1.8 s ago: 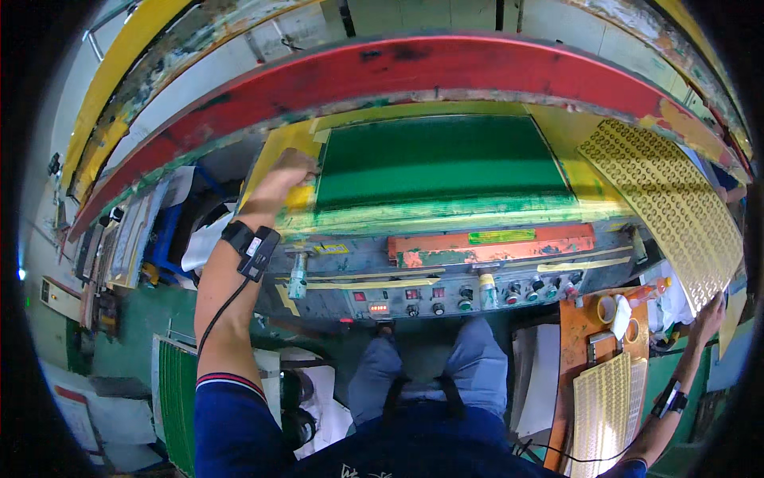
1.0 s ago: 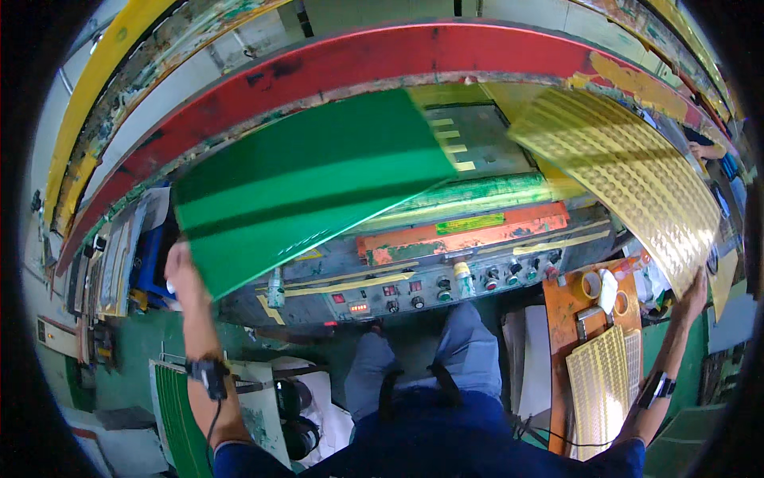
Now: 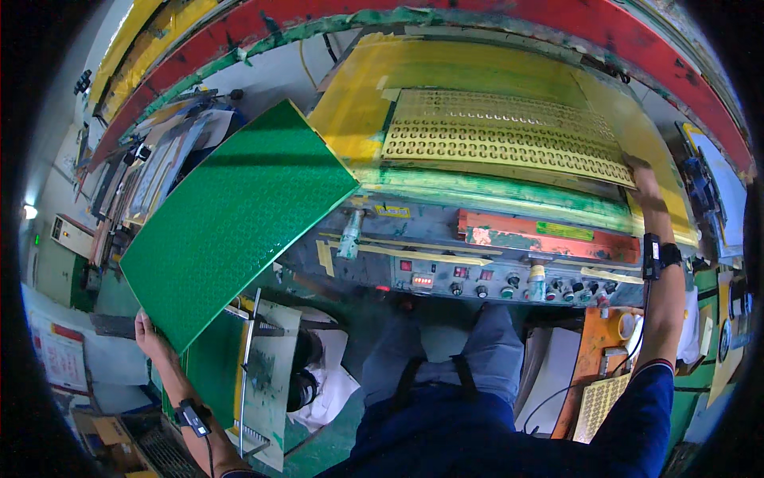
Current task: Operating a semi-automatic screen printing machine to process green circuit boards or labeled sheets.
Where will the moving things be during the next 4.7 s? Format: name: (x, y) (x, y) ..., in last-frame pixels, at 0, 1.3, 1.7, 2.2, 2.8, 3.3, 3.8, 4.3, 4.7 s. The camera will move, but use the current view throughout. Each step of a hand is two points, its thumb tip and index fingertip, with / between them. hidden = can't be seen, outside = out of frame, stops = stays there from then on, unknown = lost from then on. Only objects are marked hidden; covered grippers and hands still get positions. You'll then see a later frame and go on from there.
green coated circuit board: (235, 222) (234, 224) (237, 224) (235, 231) (226, 256) (213, 329) (171, 369) (185, 372) (183, 367)
patterned circuit board panel: (507, 131) (506, 136) (505, 134) (494, 144) (494, 144) (494, 144) (494, 144) hidden hidden
left hand: (143, 313)/(147, 307) (145, 318)/(149, 313) (149, 319)/(153, 314) (148, 320)/(152, 316) (160, 362)/(162, 356) (194, 432)/(184, 418) (183, 455)/(165, 453) (196, 453)/(183, 452) (198, 455)/(182, 452)
right hand: (626, 155)/(622, 150) (627, 159)/(623, 162) (626, 161)/(626, 163) (614, 151)/(619, 150) (335, 129)/(333, 142) (265, 247)/(267, 218) (199, 300)/(174, 278) (198, 305)/(176, 290) (194, 301)/(168, 287)

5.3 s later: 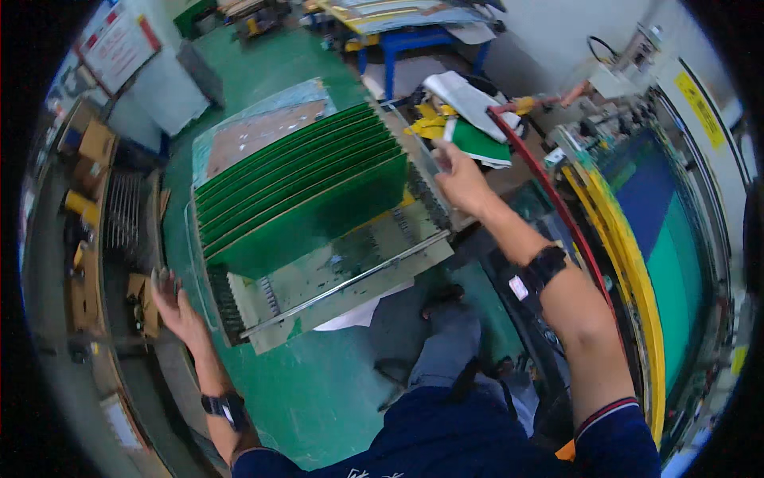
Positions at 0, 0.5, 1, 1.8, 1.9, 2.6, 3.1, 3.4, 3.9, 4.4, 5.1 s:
left hand: (181, 290)/(160, 271) (486, 247)/(500, 222) (664, 224)/(660, 220) unknown
right hand: (441, 175)/(436, 142) (620, 346)/(626, 335) (658, 400)/(659, 401) (660, 398)/(658, 405) (661, 395)/(659, 402) (657, 386)/(657, 393) (659, 400)/(658, 406) (651, 403)/(656, 405) (641, 414)/(655, 409) (637, 417)/(654, 409) (605, 419)/(618, 410)

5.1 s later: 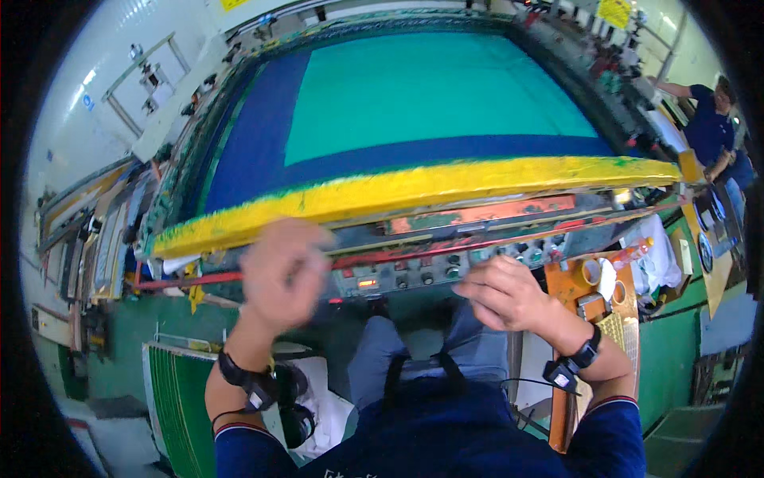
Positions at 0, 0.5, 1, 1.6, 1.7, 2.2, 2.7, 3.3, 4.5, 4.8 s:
patterned circuit board panel: hidden (404, 142) (403, 110) (369, 139) (369, 146) (383, 147) (405, 113) (411, 133) (413, 137) (409, 130)
left hand: (319, 258)/(326, 243) (268, 141)/(271, 146) (275, 124)/(280, 122) (199, 196)/(208, 187) (193, 217)/(199, 198) (164, 197)/(181, 179) (275, 136)/(278, 123) (293, 147)/(290, 126) (288, 162)/(282, 139) (284, 164)/(277, 144)
right hand: (480, 299)/(467, 283) (540, 250)/(532, 236) (554, 117)/(549, 113) (582, 98)/(546, 100) (601, 134)/(570, 119) (625, 130)/(580, 111) (558, 100)/(552, 96) (552, 116)/(545, 108) (554, 119)/(549, 117) (550, 114)/(544, 110)

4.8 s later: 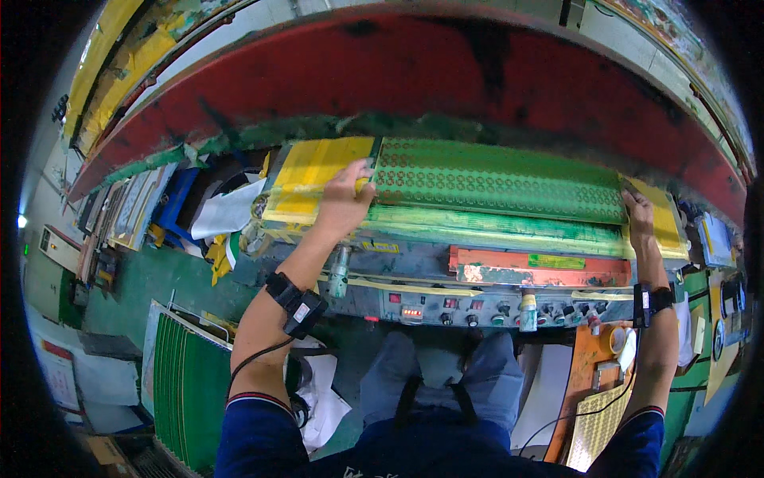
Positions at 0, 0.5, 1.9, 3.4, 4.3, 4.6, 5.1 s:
patterned circuit board panel: (499, 179) (504, 188) (510, 165) stops
gold patterned circuit board: (597, 424) (597, 424) (597, 424) (605, 439) (585, 440) stops
left hand: (371, 185)/(367, 162) (382, 187)/(376, 166) (482, 391)/(494, 382) (489, 388)/(500, 378) (497, 387)/(508, 377) (501, 390)/(511, 380) (505, 392)/(515, 382)
right hand: (625, 191)/(620, 183) (629, 200)/(628, 199) (572, 417)/(580, 405) (572, 417)/(579, 411) (605, 411)/(622, 400) (605, 409)/(625, 396) (606, 408)/(626, 394)

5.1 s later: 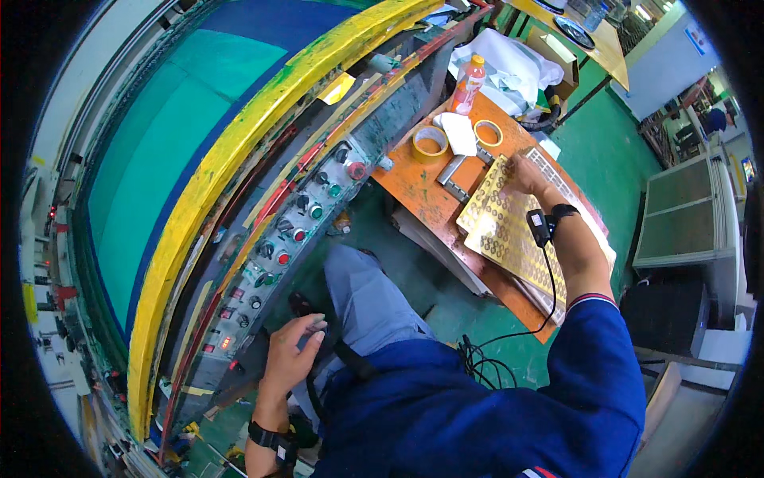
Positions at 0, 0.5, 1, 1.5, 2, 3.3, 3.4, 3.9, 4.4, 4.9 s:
gold patterned circuit board: (519, 229) (523, 240) (511, 237) (525, 245) (537, 238) (296, 349) (286, 353) (263, 259) outside outside
left hand: (320, 335)/(320, 317) (323, 327)/(324, 310) (423, 283)/(422, 268) (450, 276)/(440, 249) (447, 263)/(441, 244) (226, 420)/(224, 405) (224, 425)/(221, 407) (189, 379)/(183, 359) (111, 308)/(114, 304) (110, 284)/(111, 285)
right hand: (505, 192)/(512, 162) (489, 187)/(499, 175) (539, 209)/(546, 202) (591, 285)/(592, 292) (610, 277)/(603, 286) (425, 264)/(427, 261) (422, 266)/(423, 261) (541, 145)/(524, 140) (567, 32)/(562, 27) (573, 35)/(566, 35)

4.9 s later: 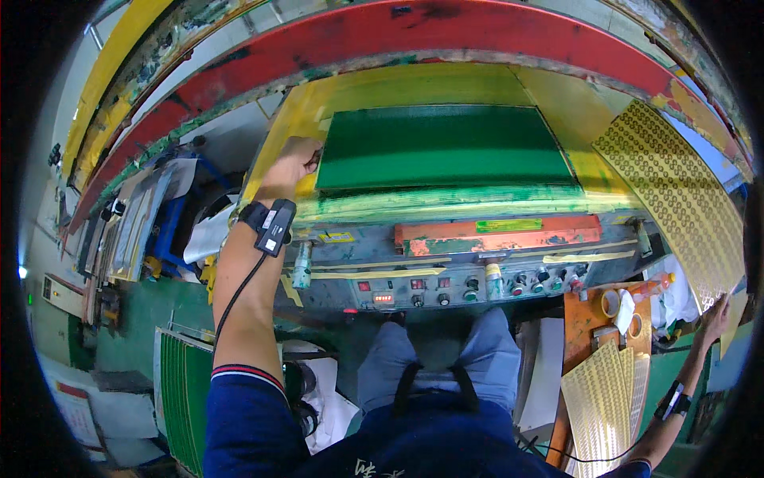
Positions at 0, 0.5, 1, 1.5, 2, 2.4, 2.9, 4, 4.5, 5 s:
patterned circuit board panel: (444, 147) (384, 151) (202, 255) (194, 272) stops
gold patterned circuit board: (678, 197) (681, 211) (482, 118) (449, 145) (454, 144) (446, 140) (445, 140) (453, 138) (450, 139) (443, 144)
left hand: (321, 144)/(322, 146) (240, 182)/(246, 174) (130, 345)/(131, 335) (131, 362)/(130, 354) (125, 355)/(124, 347) (124, 358)/(125, 351) (127, 358)/(128, 351) (129, 359)/(130, 352) (134, 361)/(134, 354) (135, 363)/(136, 356)
right hand: (723, 299)/(720, 296) (716, 320)/(725, 308) (625, 144)/(615, 143) (573, 137)/(570, 132) (576, 132)/(574, 132) (569, 137)/(564, 132) (568, 137)/(566, 133) (574, 138)/(576, 143) (570, 137)/(570, 135) (561, 132)/(565, 135)

